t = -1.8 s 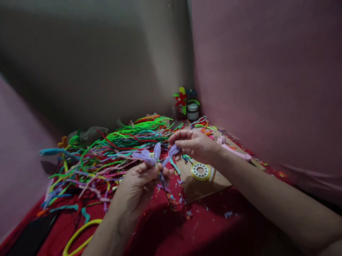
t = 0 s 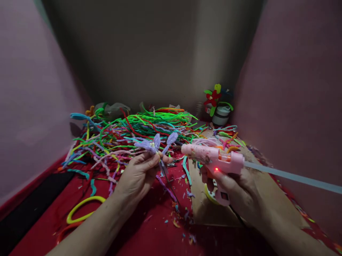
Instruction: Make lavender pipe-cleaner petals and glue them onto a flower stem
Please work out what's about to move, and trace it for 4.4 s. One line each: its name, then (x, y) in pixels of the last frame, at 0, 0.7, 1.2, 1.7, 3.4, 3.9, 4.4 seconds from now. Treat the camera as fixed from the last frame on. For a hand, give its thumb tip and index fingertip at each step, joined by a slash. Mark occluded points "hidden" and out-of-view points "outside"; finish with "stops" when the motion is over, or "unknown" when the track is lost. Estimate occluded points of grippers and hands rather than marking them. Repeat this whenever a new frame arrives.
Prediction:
lavender pipe-cleaner flower on a stem: (153, 148) (156, 150) (157, 150) (158, 150) (158, 150) (157, 149) (161, 152)
single lavender pipe-cleaner petal: (172, 139) (175, 143) (175, 144) (176, 143) (177, 143) (177, 142) (183, 144)
pink hot glue gun: (216, 160) (210, 161) (211, 162) (210, 164) hidden hidden (250, 163)
left hand: (163, 156)/(162, 156) (165, 159)/(165, 159) (167, 159)/(167, 158) (167, 158)/(167, 158) (167, 159)/(167, 159) (169, 160)/(165, 158) (172, 162)/(169, 161)
right hand: (212, 170)/(207, 180) (206, 174)/(206, 183) (208, 176)/(195, 172) (207, 180)/(195, 172) unknown

